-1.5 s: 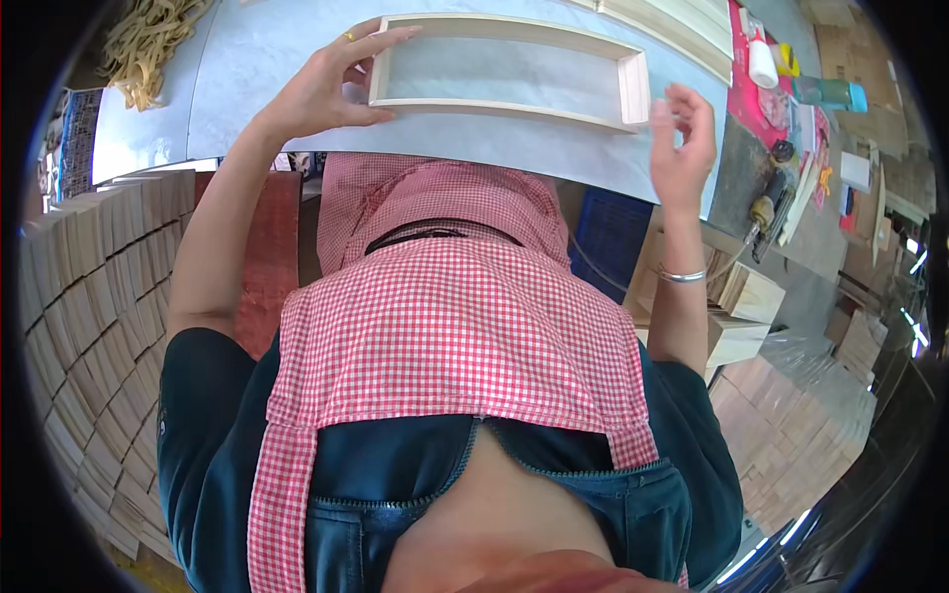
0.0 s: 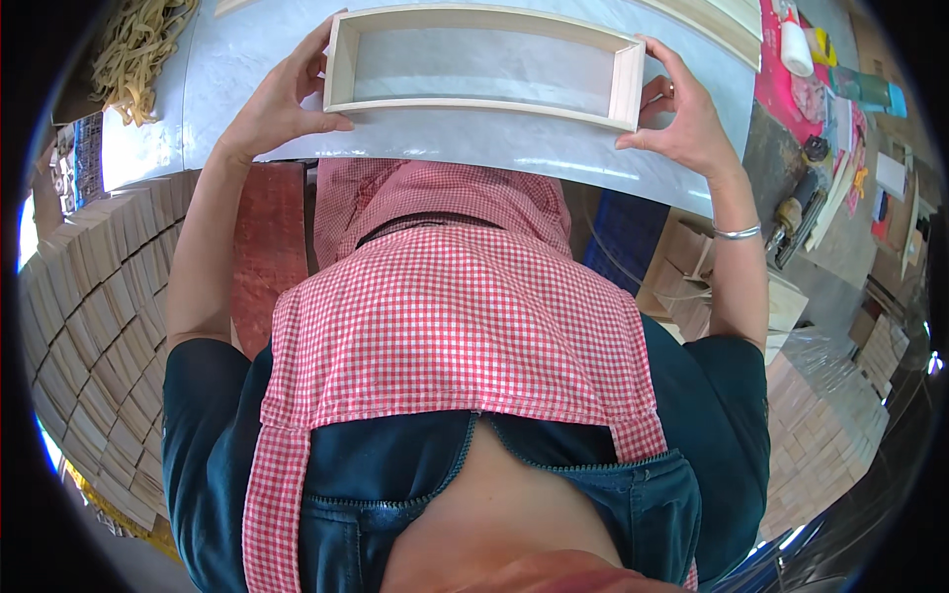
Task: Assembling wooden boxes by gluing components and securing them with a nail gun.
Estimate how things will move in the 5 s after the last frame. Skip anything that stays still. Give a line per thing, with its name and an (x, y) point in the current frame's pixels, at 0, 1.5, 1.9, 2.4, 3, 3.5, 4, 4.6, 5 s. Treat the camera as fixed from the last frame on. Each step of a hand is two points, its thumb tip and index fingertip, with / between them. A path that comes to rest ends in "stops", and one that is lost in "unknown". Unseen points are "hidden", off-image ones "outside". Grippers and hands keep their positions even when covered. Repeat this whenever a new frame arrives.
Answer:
tan rubber band: hidden hidden hidden hidden hidden hidden (180, 81) (510, 124) (450, 96)
left hand: (353, 128)/(352, 15) (368, 106)/(366, 1) (363, 109)/(372, 5) (361, 109)/(366, 7) (389, 109)/(380, 9) (208, 20)/(207, 8) (184, 88)/(187, 81) (449, 134)/(459, 126) (345, 121)/(322, 86)
right hand: (619, 143)/(634, 42) (639, 129)/(657, 39) (633, 134)/(654, 41) (624, 136)/(646, 40) (646, 141)/(668, 53) (646, 148)/(673, 55) (703, 147)/(725, 100) (472, 159)/(479, 114) (579, 221)/(633, 205)

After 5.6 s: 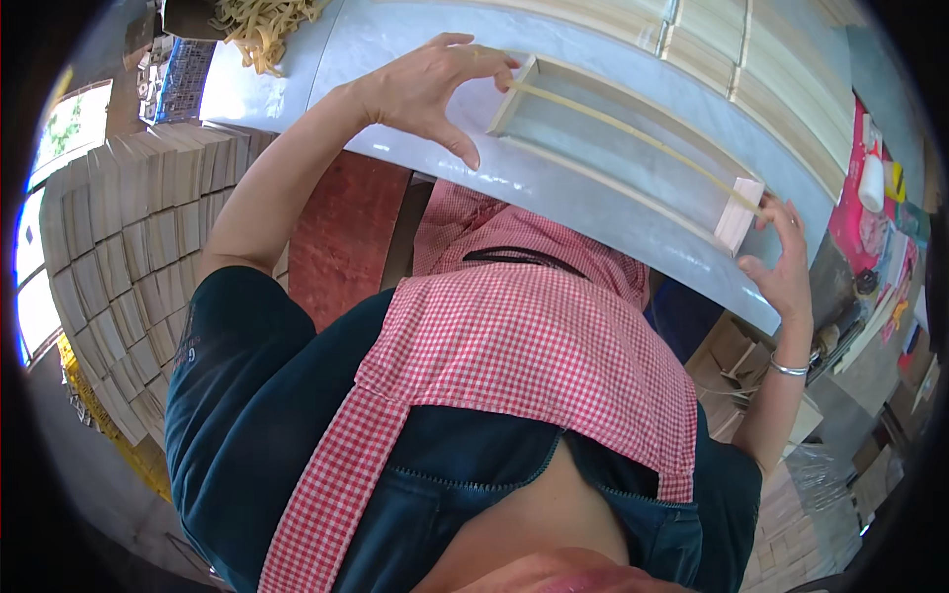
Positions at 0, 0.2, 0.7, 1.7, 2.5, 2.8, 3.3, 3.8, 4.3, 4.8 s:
rectangular wooden box frame: (629, 150) (629, 150) (637, 148) (639, 140) (634, 149) (636, 150) (625, 139) (631, 127) (633, 133) (631, 140)
tan rubber band: (632, 130) (635, 131) (631, 170) (625, 178) (621, 190) (622, 193) (610, 177) (611, 176) (617, 182) (617, 187)
left hand: (476, 167)/(490, 94) (485, 163)/(504, 92) (502, 139)/(498, 108) (500, 103)/(516, 76) (494, 124)/(503, 91) (505, 138)/(506, 95) (722, 241)/(706, 218) (715, 250)/(718, 228) (506, 119)/(502, 100) (506, 123)/(510, 103)
right hand: (736, 259)/(761, 231) (724, 269)/(751, 222) (723, 246)/(746, 254) (728, 243)/(742, 221) (729, 246)/(730, 234) (733, 238)/(730, 232) (735, 210)/(728, 233) (736, 226)/(726, 228) (733, 235)/(726, 222) (727, 239)/(723, 225)

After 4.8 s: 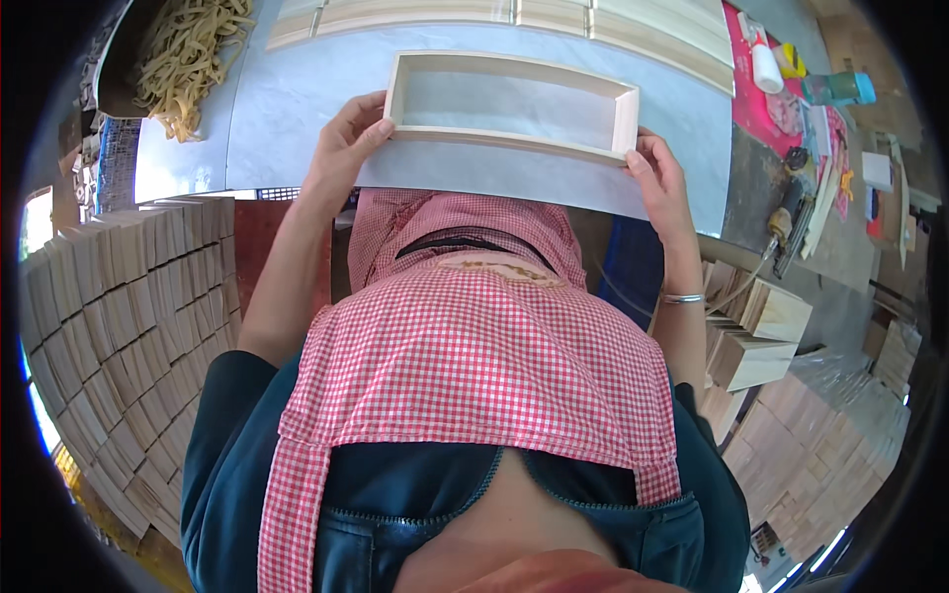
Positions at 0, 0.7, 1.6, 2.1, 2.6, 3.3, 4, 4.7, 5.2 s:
rectangular wooden box frame: (512, 104) (516, 85) (510, 89) (505, 88) (490, 115) (504, 99) stops
white glue bottle with red nozzle: (764, 64) (764, 64) (764, 64) (764, 64) (765, 61) (739, 82) (462, 139) (455, 101) (454, 108)
left hand: (391, 118)/(393, 104) (386, 102)/(387, 85) (399, 132)/(395, 51) (389, 148)/(380, 66) (295, 181)/(303, 190) (405, 140)/(384, 111) (411, 132)/(397, 111) stops
right hand: (632, 156)/(624, 148) (637, 117)/(639, 109) (619, 151)/(633, 72) (615, 152)/(636, 84) (756, 67)/(774, 84) (755, 103)/(766, 101) (482, 154)/(512, 89) (474, 115)/(496, 59) (474, 118)/(498, 63)

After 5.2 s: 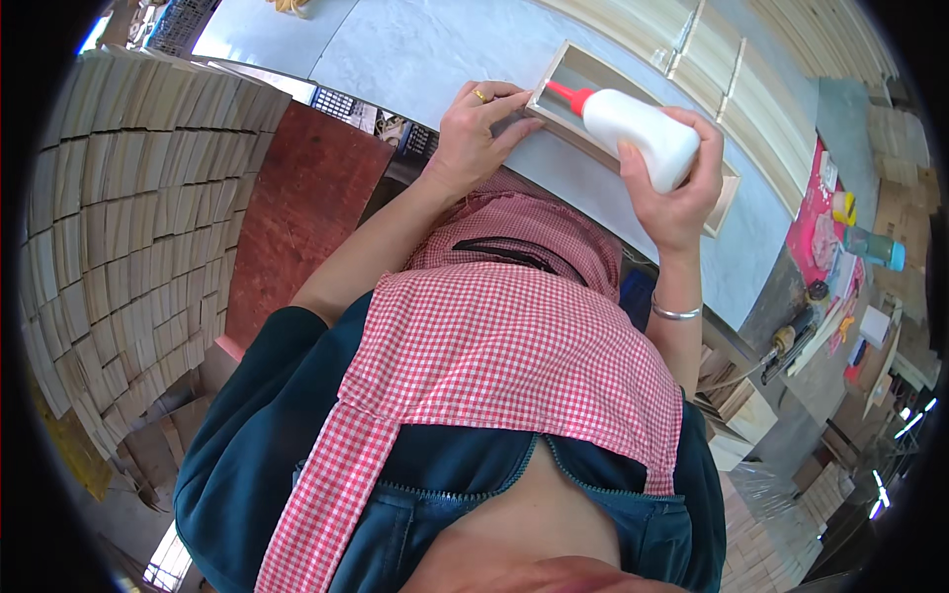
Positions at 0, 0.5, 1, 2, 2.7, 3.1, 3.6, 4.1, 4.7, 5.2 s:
white glue bottle with red nozzle: (636, 133) (633, 120) (646, 94) (738, 191) (754, 250) (760, 279) (705, 271) (617, 185) (691, 252) (734, 306)
right hand: (620, 144)/(669, 113) (619, 132)/(665, 100) (628, 101)/(677, 80) (723, 190)/(766, 189) unknown

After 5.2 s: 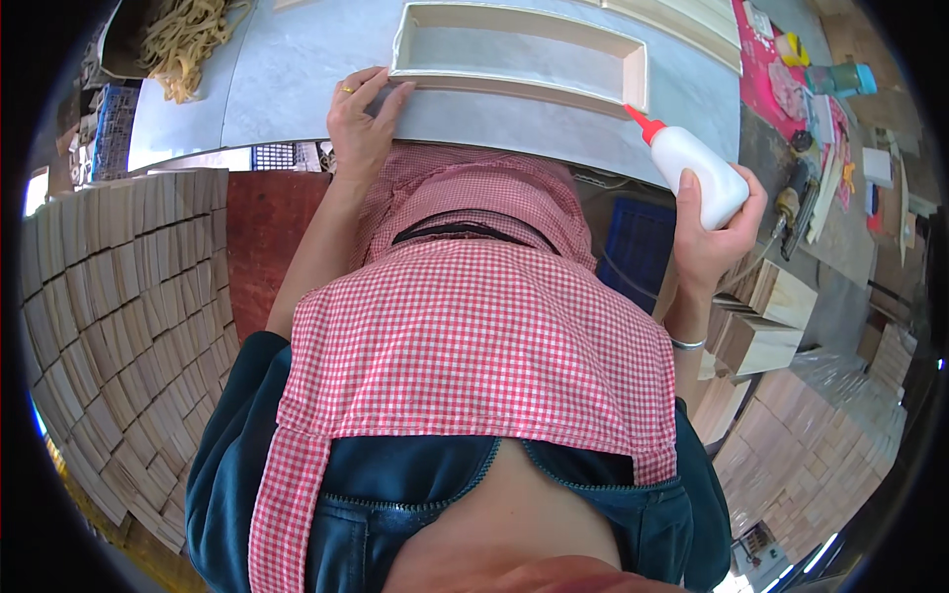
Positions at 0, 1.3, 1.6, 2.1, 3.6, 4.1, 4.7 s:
white glue bottle with red nozzle: (695, 172) (753, 66) (754, 82) hidden hidden hidden hidden
thin wooden panel with dark streak: hidden hidden hidden hidden (493, 39) (491, 46) (525, 55)
left hand: (410, 89)/(396, 69) (352, 108)/(347, 93) (353, 93)/(350, 91) (370, 82)/(363, 81) (411, 79)/(399, 65) (409, 80)/(395, 70) (390, 85)/(379, 73)
right hand: (686, 175)/(731, 167) (769, 65)/(777, 75) (790, 98)/(793, 102) (776, 322)/(768, 352) (562, 74)/outside (549, 94)/outside (673, 106)/(674, 100)

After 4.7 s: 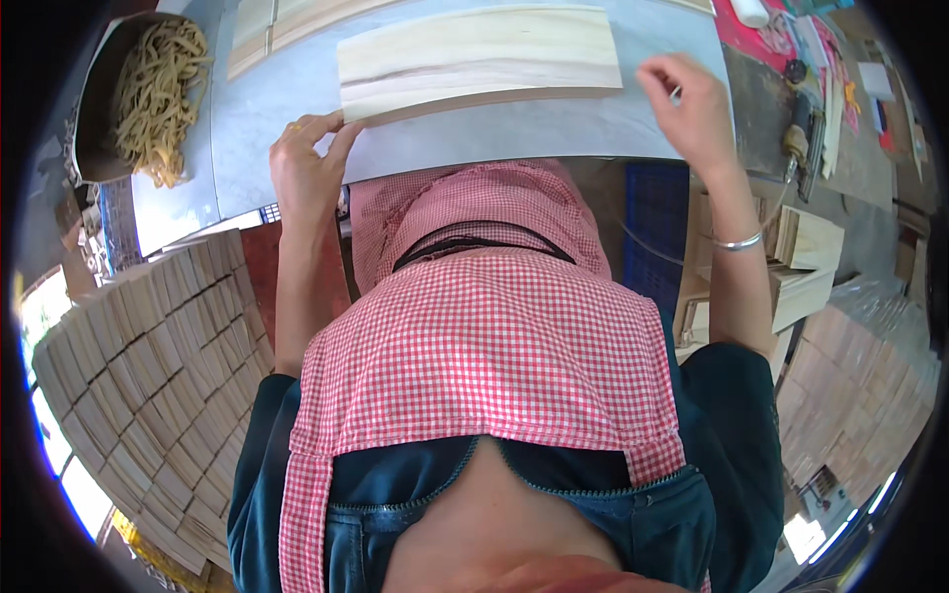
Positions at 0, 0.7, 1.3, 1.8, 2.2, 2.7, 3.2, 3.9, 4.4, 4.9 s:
thin wooden panel with dark streak: (479, 58) (485, 59) (493, 51) (486, 56) (487, 62) (479, 65) (482, 69) stops
yellow pneumatic nail gun: (802, 130) (802, 130) (802, 130) (802, 130) (803, 122) (820, 127) (765, 128) (732, 123) (733, 85) (721, 74)
left hand: (354, 127)/(341, 118) (340, 136)/(328, 129) (551, 104)/(538, 59) (563, 100)/(554, 60) (590, 90)/(572, 45) (598, 85)/(582, 49) (603, 97)/(586, 54) (607, 97)/(597, 50) (611, 89)/(600, 37) (610, 93)/(600, 41)
right hand: (645, 72)/(645, 65) (617, 96)/(625, 100) (598, 33)/(600, 23) (591, 39)/(595, 29) (791, 129)/(812, 133) (803, 118)/(814, 130) (749, 167)/(755, 160) (710, 167)/(715, 171) (714, 130)/(722, 144) (704, 116)/(711, 130)

